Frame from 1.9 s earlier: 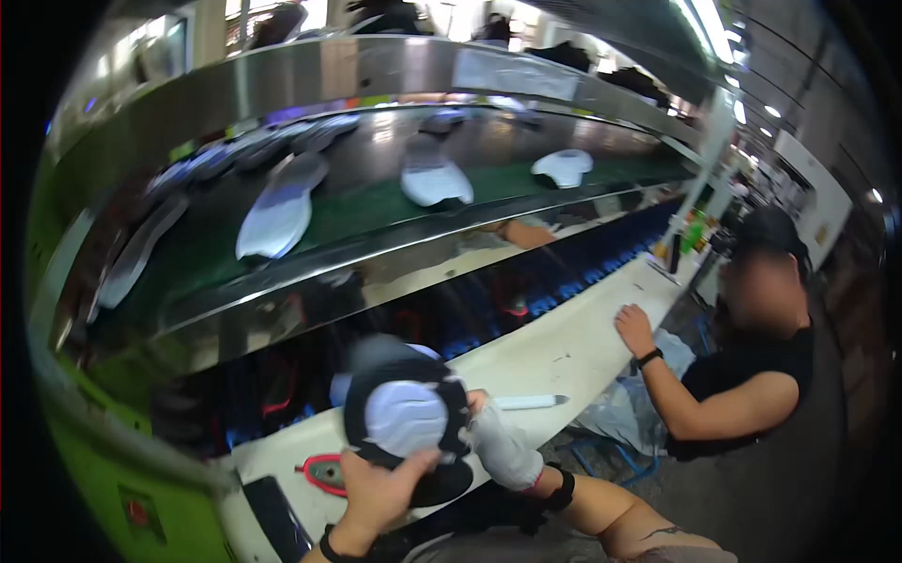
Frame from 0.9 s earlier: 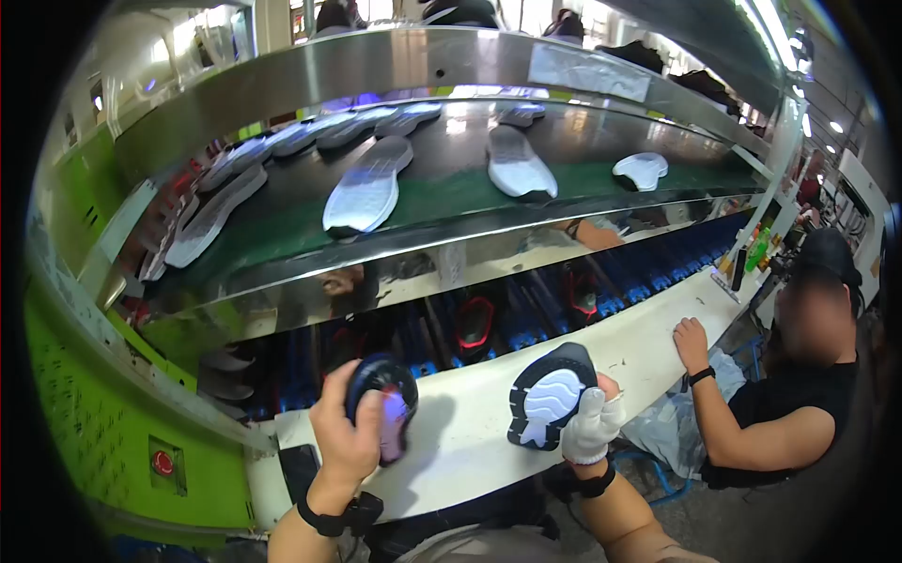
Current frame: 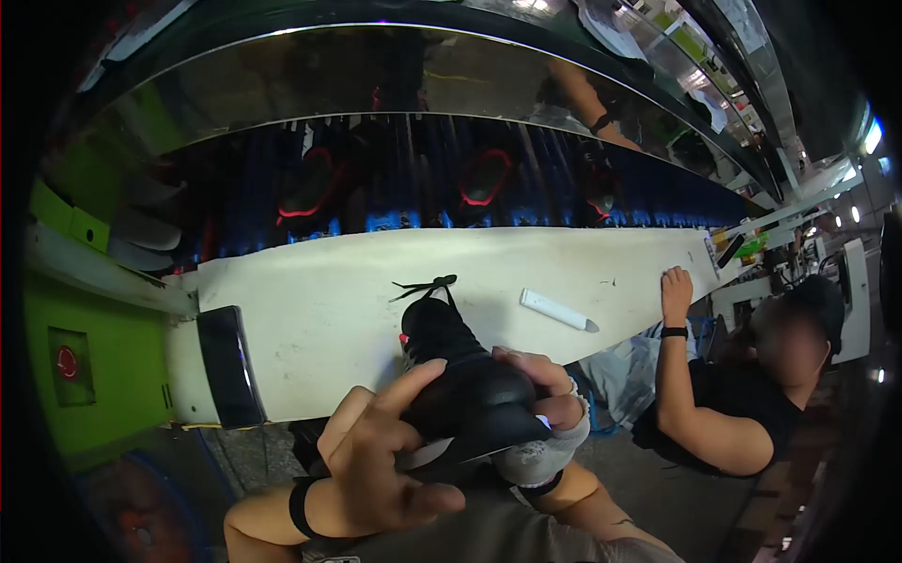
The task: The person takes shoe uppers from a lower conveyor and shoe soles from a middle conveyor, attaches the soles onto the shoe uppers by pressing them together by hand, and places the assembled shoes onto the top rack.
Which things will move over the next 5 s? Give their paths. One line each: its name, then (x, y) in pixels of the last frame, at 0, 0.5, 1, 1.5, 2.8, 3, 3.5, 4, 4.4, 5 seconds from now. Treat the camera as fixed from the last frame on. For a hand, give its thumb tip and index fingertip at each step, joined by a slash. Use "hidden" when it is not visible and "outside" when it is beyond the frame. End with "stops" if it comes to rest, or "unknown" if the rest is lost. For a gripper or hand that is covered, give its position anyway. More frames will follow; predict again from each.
black shoe upper with red trim: (458, 377) (449, 378) (400, 343) (330, 359) (455, 328) (445, 320) (433, 318) (359, 352) (282, 380) (244, 346)
white and black shoe sole: (479, 439) (473, 441) (411, 437) (322, 412) (494, 364) (479, 359) (455, 356) (440, 369) (363, 360) (332, 318)
left hand: (475, 478)/(398, 424) (456, 450)/(383, 447) (424, 400)/(377, 372) (298, 390)/(276, 344) (463, 412)/(447, 353) (454, 388)/(430, 367) (455, 365)/(436, 282) (362, 396)/(384, 323) (301, 436)/(281, 318) (273, 397)/(250, 290)
right hand: (464, 431)/(514, 408) (461, 431)/(508, 406) (374, 447)/(404, 411) (363, 416)/(391, 390) (505, 373)/(549, 291) (475, 383)/(523, 281) (465, 374)/(485, 300) (484, 312)/(499, 321) (361, 354)/(343, 289) (315, 343)/(300, 235)

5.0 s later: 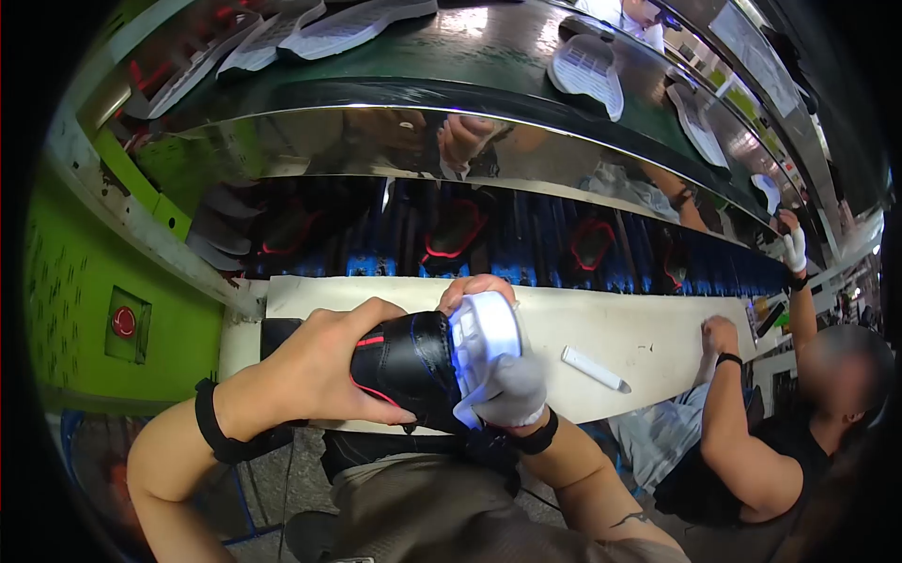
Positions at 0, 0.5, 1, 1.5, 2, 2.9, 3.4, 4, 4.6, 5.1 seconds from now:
black shoe upper with red trim: (406, 366) (481, 396) (371, 377) (436, 374) (437, 367) hidden outside outside outside hidden
white and black shoe sole: (483, 352) (531, 380) (367, 416) (430, 410) (446, 410) hidden outside outside outside hidden
black shoe upper with red trim: hidden hidden hidden hidden hidden hidden hidden hidden (394, 403) (394, 379)
white and black shoe sole: (268, 39) (268, 39) (268, 39) (268, 39) (268, 39) (268, 39) (268, 39) (300, 19) (174, 45) (503, 331)
left hand: (407, 414)/(404, 317) (455, 440)/(471, 350) (325, 383)/(347, 362) (407, 424)/(415, 345) (449, 383)/(431, 337) (396, 374)/(381, 342) (311, 205)/(295, 186) (298, 212)/(274, 173) (378, 407)/(415, 379) (432, 430)/(457, 415)
right hand: (482, 369)/(467, 279) (521, 419)/(502, 328) (419, 437)/(423, 365) (458, 419)/(485, 364) (450, 416)/(476, 372) unknown

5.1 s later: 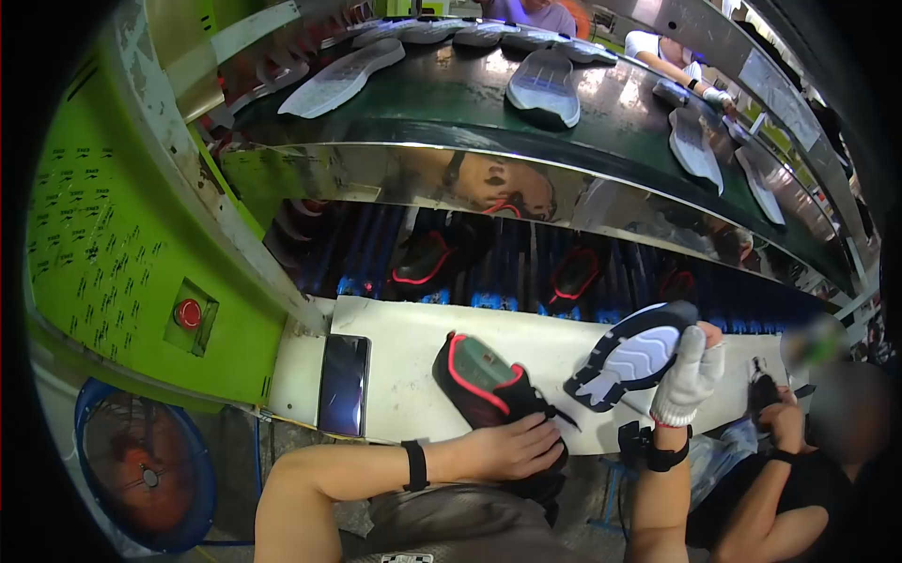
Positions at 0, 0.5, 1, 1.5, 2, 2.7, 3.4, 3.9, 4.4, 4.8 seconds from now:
black shoe upper with red trim: (500, 408) (516, 396) (540, 408) (539, 410) (508, 369) (456, 377) (492, 393) (543, 364) (507, 358) (511, 370)
white and black shoe sole: (631, 356) (629, 360) (559, 452) (548, 442) (498, 427) (443, 408) (497, 425) (551, 385) (508, 381) (509, 393)
left hand: (534, 456)/(561, 441) (528, 414)/(500, 357) (523, 452)/(535, 390) (551, 473)/(499, 437) (542, 433)/(531, 368) (435, 355)/(413, 347) (470, 343)/(467, 370) (533, 416)/(521, 372) (511, 419)/(481, 401) (506, 425)/(481, 385)
right hand: (692, 326)/(682, 324) (685, 345)/(666, 327) (560, 455)/(582, 441) (541, 457)/(584, 440) (481, 451)/(514, 433) (449, 426)/(479, 410) (503, 436)/(539, 388) (550, 408)/(604, 340) (517, 398)/(549, 341) (517, 407)/(546, 360)

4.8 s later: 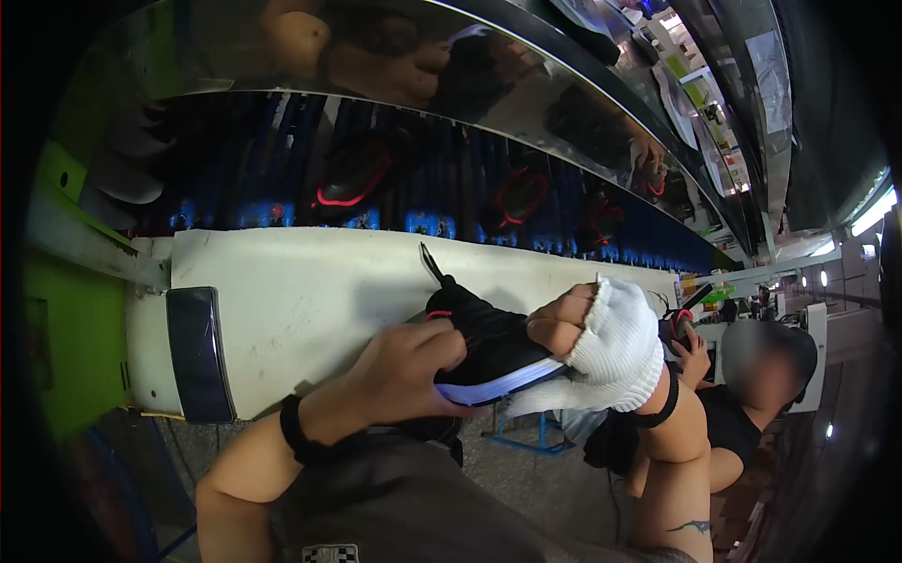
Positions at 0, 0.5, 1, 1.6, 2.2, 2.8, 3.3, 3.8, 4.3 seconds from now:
black shoe upper with red trim: (486, 342) (403, 365) (357, 408) (325, 357) (400, 428) (344, 340) (343, 333) (362, 334) hidden
white and black shoe sole: (500, 383) (473, 383) (432, 400) (420, 338) (453, 412) (347, 380) (365, 381) (375, 377) hidden
left hand: (477, 404)/(443, 361) (422, 421)/(431, 340) (381, 468)/(383, 350) (327, 408)/(308, 279) (369, 466)/(375, 379) (299, 409)/(312, 329) (377, 363)/(362, 299) (285, 282)/(303, 272) (303, 365)/(291, 329)
right hand: (510, 397)/(548, 338) (521, 359)/(545, 352) (429, 426)/(417, 301) (462, 364)/(409, 248) (444, 458)/(408, 352) (388, 391)/(399, 325) (363, 390)/(382, 319) (431, 387)/(487, 343) unknown

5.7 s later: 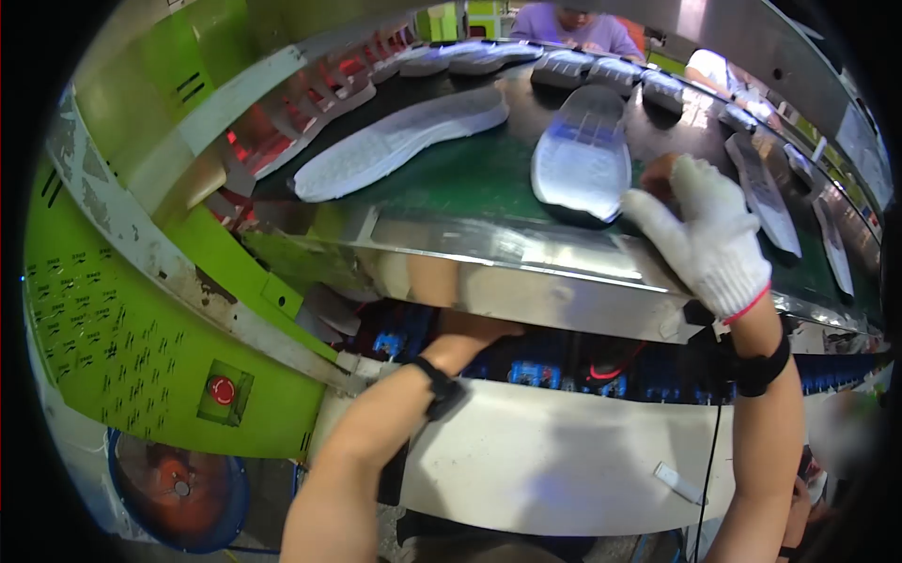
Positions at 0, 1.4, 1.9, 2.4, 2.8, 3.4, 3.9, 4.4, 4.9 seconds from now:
black shoe upper with red trim: hidden (502, 487) (475, 482) (445, 476) (535, 525) (578, 537) (575, 535) (545, 525) (503, 503)
white and black shoe sole: (399, 144) (399, 144) (545, 202) (735, 319) (662, 484) outside outside outside (494, 534)
right hand: (630, 193)/(660, 183) (637, 215)/(664, 186) unknown

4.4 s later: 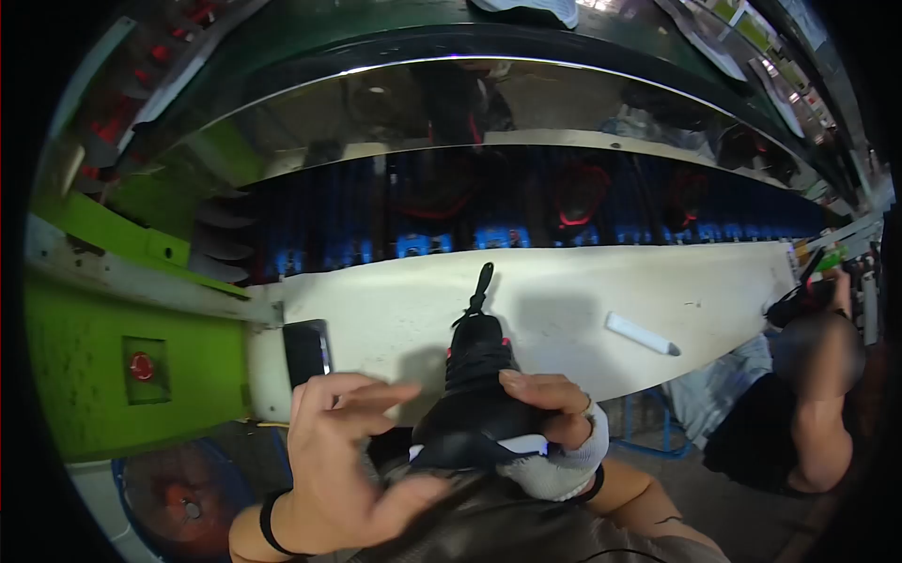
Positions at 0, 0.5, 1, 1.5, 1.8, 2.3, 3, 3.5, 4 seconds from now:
black shoe upper with red trim: (476, 394) (419, 379) (395, 363) (476, 364) (520, 342) (490, 332) (357, 378) (367, 366) (378, 352)
white and black shoe sole: (476, 450) (415, 420) (398, 410) (492, 407) (555, 373) (498, 368) (435, 386) (422, 342) (420, 320)
left hand: (447, 477)/(380, 413) (339, 383)/(341, 376) (384, 385)/(343, 347) (392, 362)/(431, 365) (522, 442)/(512, 374) (511, 385)/(471, 318) (377, 449)/(357, 351) (351, 399)/(351, 299) (385, 381)/(364, 285)
right hand: (472, 452)/(525, 434) (433, 437)/(470, 407) (387, 418)/(411, 391) (495, 421)/(531, 369) (572, 383)/(611, 305) (500, 391)/(542, 314) (480, 337)/(456, 341) (392, 377)/(392, 273) (395, 338)/(389, 239)

